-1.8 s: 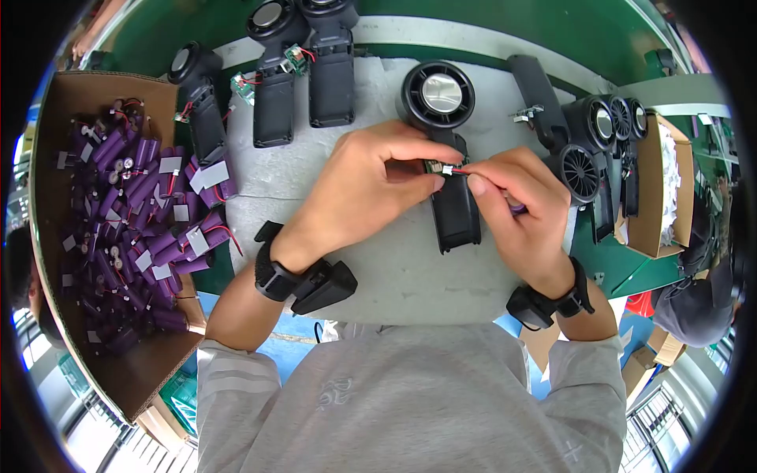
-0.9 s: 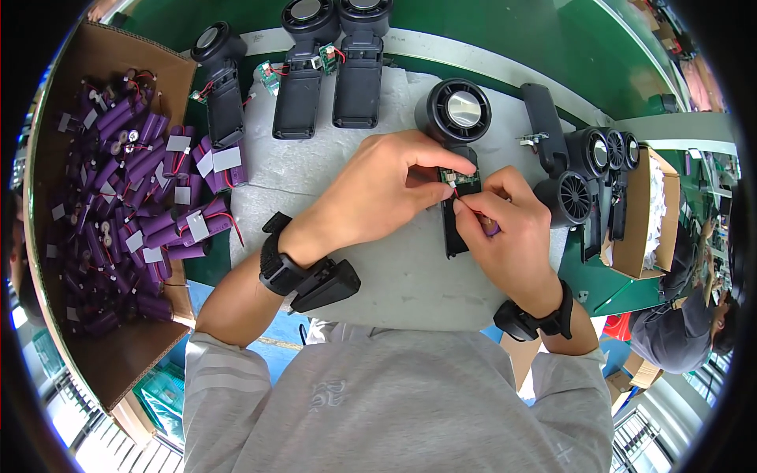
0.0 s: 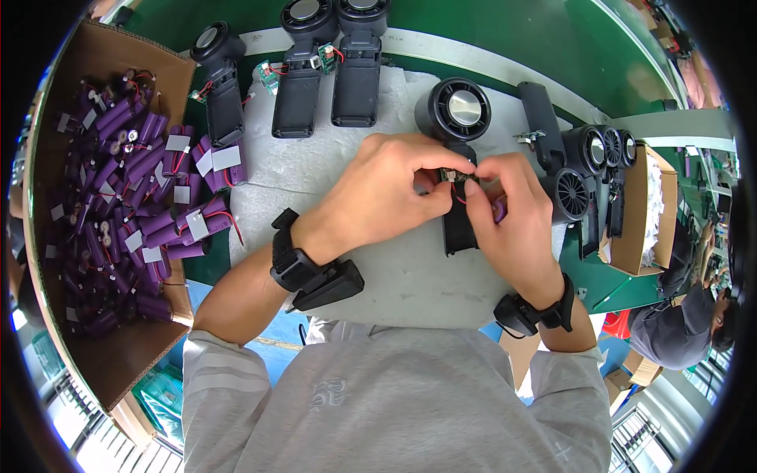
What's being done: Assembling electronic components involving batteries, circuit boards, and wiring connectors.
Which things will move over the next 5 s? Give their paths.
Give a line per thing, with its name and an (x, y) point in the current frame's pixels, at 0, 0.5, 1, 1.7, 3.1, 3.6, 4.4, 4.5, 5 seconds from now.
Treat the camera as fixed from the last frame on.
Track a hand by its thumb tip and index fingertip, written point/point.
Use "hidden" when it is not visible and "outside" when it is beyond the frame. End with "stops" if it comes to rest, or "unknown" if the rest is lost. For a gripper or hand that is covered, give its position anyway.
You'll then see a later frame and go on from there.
purple two-cell battery pack: (499, 209) (492, 209) (488, 214) (486, 213) (487, 212) (492, 212) (483, 214) (482, 214) (482, 259)
left hand: (445, 189)/(467, 168) (439, 197)/(467, 180) (431, 191)/(464, 170) (439, 183)/(467, 170) (445, 180)/(469, 166) (446, 180)/(469, 167) (428, 177)/(458, 161) (426, 175)/(455, 159) (428, 185)/(454, 167)
right hand: (467, 189)/(471, 165) (459, 196)/(466, 160) (457, 203)/(468, 159) (498, 236)/(502, 225) (499, 225)/(505, 214) (519, 221)/(517, 208) (470, 237)/(470, 189) (473, 233)/(470, 186) (492, 309)/(471, 195)

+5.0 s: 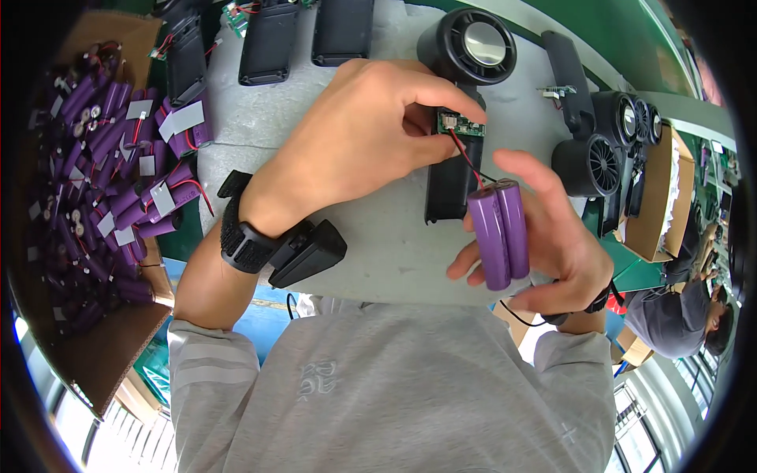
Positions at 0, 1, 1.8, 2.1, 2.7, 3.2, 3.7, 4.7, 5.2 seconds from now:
black handheld fan housing with circuit board: (461, 118) (461, 126) (461, 132) (462, 131) (467, 128) (470, 121) (478, 120) outside outside
purple two-cell battery pack: (499, 234) (473, 218) (453, 208) (452, 203) (457, 190) (459, 178) (468, 171) outside outside
black handheld fan housing with circuit board: (345, 7) (345, 7) (345, 7) (345, 7) (345, 7) (345, 7) (345, 7) (345, 7) outside
left hand: (433, 139)/(465, 119) (441, 144)/(474, 122) (438, 138)/(470, 124) (442, 135)/(467, 121) (434, 173)/(467, 128) (442, 174)/(471, 124) (460, 179)/(481, 128) (459, 74)/(469, 38) (408, 10)/outside
right hand: (506, 294)/(488, 154) (472, 259)/(475, 163) (444, 234)/(463, 183) (445, 227)/(464, 192) (444, 217)/(474, 192) (442, 223)/(474, 198) (452, 223)/(461, 148) (464, 72)/(464, 24) (390, 27)/outside

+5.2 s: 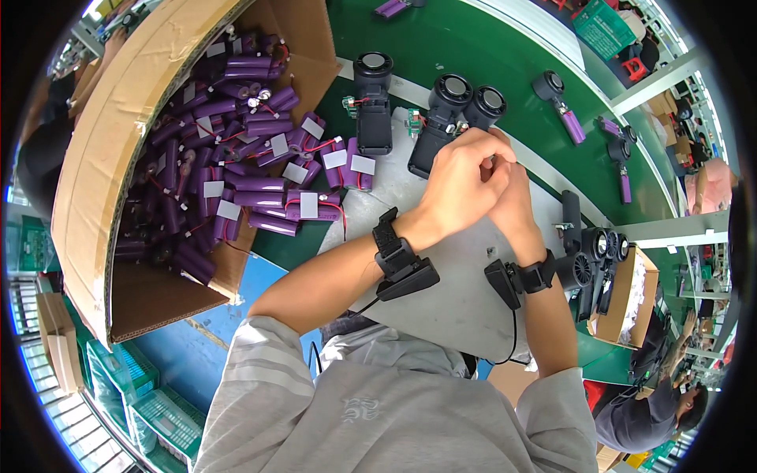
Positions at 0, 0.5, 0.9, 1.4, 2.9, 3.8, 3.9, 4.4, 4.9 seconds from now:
black handheld fan housing with circuit board: (477, 125) (507, 226) (499, 229) (502, 228) (513, 231) (514, 231) (514, 231) (517, 236) (520, 232)
purple two-cell battery pack: (307, 132) (307, 132) (307, 127) hidden (518, 265) (515, 263) (515, 263) (553, 274) (542, 268)
left hand: (503, 168)/(507, 158) (477, 129)/(478, 113) (343, 130)/(325, 115) (460, 126)/(469, 115) (491, 253)/(509, 237) (487, 245)/(502, 247) (489, 246)/(504, 248) (498, 254)/(504, 246) (517, 248)/(513, 238)
right hand: (476, 168)/(481, 140) (513, 254)/(509, 239) (495, 258)/(494, 254) (502, 251)/(518, 229) (495, 257)/(511, 249) (497, 254)/(514, 248) (497, 253)/(515, 244) (517, 267)/(542, 249) (520, 249)/(523, 237)

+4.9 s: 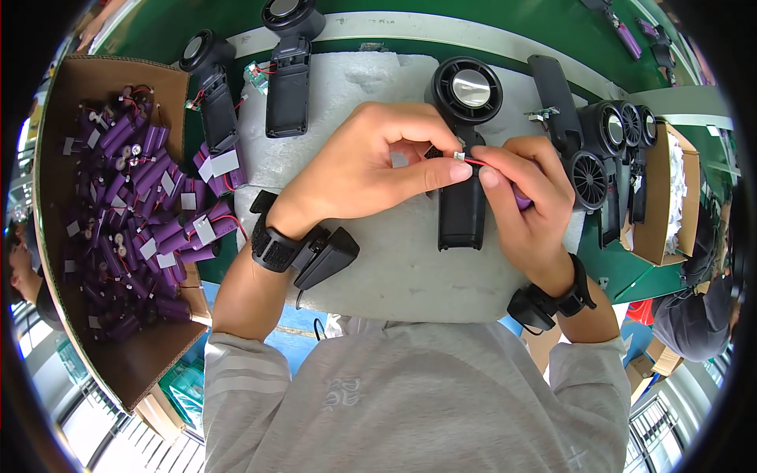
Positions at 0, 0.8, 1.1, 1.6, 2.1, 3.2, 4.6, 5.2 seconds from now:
purple two-cell battery pack: (522, 196) (501, 190) (511, 191) (501, 194) (499, 193) (505, 190) (512, 176) (510, 181)
left hand: (465, 178)/(459, 162) (456, 179)/(431, 178) (465, 174)/(434, 179) (437, 188)/(441, 167) (433, 182)/(450, 160) (438, 182)/(450, 149) (441, 160)/(468, 141) (442, 162)/(468, 145)
right hand: (481, 171)/(479, 153) (450, 195)/(457, 183) (460, 183)/(468, 172) (456, 190)/(460, 182) (453, 186)/(460, 179) (462, 178)/(467, 179) (470, 163)/(489, 137) (472, 170)/(482, 134)

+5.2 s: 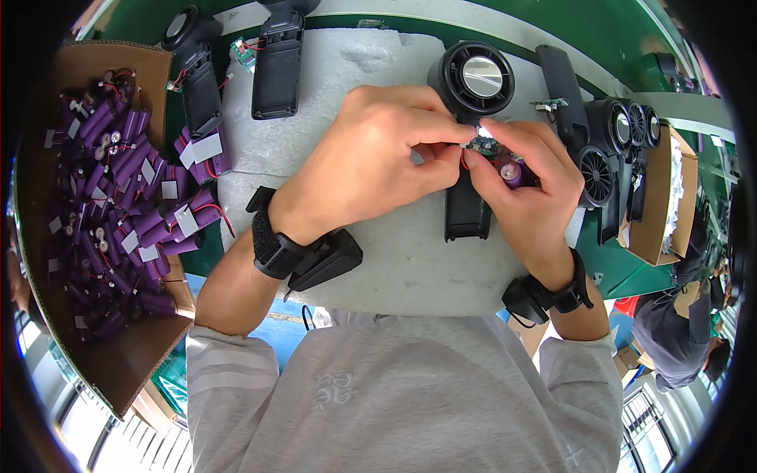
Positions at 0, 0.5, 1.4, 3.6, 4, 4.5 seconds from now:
black handheld fan housing with circuit board: (470, 137) (469, 138) (467, 138) (439, 110) stops
purple two-cell battery pack: (513, 173) (521, 177) (510, 182) (489, 172) (490, 168) (486, 166)
left hand: (442, 150)/(472, 133) (441, 149)/(463, 126) (439, 149)/(454, 132) (410, 131)/(448, 109) (425, 123)/(453, 105) (421, 129)/(451, 111)
right hand: (472, 159)/(486, 122) (477, 154)/(484, 123) (473, 162)/(480, 131) (499, 172)/(500, 159) (500, 171)/(506, 163) (492, 173)/(500, 172)

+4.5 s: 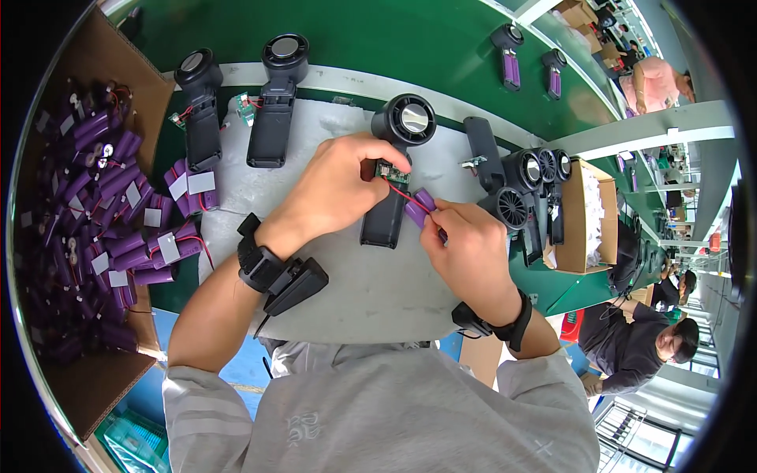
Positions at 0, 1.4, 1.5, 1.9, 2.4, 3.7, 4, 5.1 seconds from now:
purple two-cell battery pack: (426, 213) (429, 204) (427, 203) (429, 204) (436, 205) (436, 222) (424, 243) (427, 242)
left hand: (374, 185)/(398, 171) (389, 179)/(409, 165) (389, 179)/(409, 165) (388, 179)/(410, 164) (389, 180)/(411, 166) (377, 185)/(400, 169) (371, 186)/(395, 170) (389, 193)/(405, 170)
right hand: (431, 219)/(437, 217) (444, 214)/(449, 215) (444, 213)/(451, 215) (444, 213)/(451, 213) (456, 214)/(459, 212) (437, 230)/(424, 180) (432, 271)/(407, 195) (432, 298)/(410, 200)

